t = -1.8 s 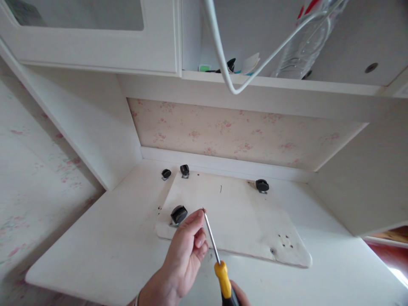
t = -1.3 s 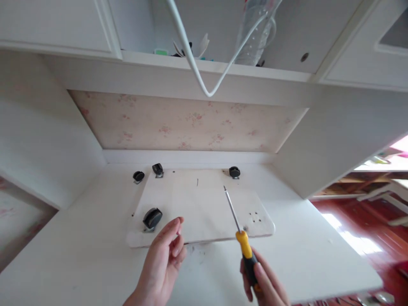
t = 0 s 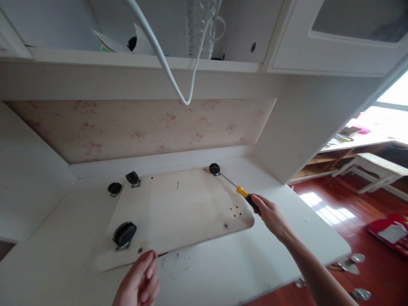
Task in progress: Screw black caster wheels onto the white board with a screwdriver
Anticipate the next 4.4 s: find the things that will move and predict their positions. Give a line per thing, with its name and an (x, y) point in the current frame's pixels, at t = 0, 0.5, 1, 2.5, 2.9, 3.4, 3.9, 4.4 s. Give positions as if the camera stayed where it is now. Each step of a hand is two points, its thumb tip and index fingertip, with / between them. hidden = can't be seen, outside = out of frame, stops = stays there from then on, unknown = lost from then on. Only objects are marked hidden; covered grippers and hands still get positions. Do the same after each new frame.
yellow and black screwdriver: (240, 190) (254, 183) (244, 170) (243, 150) (246, 150) (245, 151) (240, 153) (237, 154)
small screw: (221, 174) (228, 170) (226, 166) (232, 160) (234, 158) (234, 160) (230, 165) hidden
left hand: (153, 252)/(151, 267) (159, 253)/(155, 271) (190, 243)/(183, 239) (224, 176)/(224, 178) (226, 179)/(225, 177) stops
right hand: (254, 195)/(247, 199) (268, 185)/(262, 190) (256, 168)/(252, 172) (247, 141)/(247, 144) (252, 142)/(252, 145) (251, 144)/(251, 147) (243, 145)/(244, 148) (239, 144)/(240, 148)

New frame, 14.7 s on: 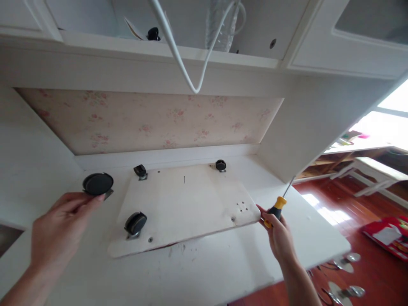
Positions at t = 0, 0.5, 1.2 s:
yellow and black screwdriver: (280, 202) (275, 203) (273, 216)
black caster wheel: (98, 184) (235, 209) (239, 215)
white board: (185, 204) (183, 205) (177, 202)
left hand: (101, 197)/(100, 201) (230, 219)/(232, 221) (237, 227)/(236, 232)
right hand: (264, 213)/(264, 211) (266, 220)/(264, 217) (262, 235)/(259, 229)

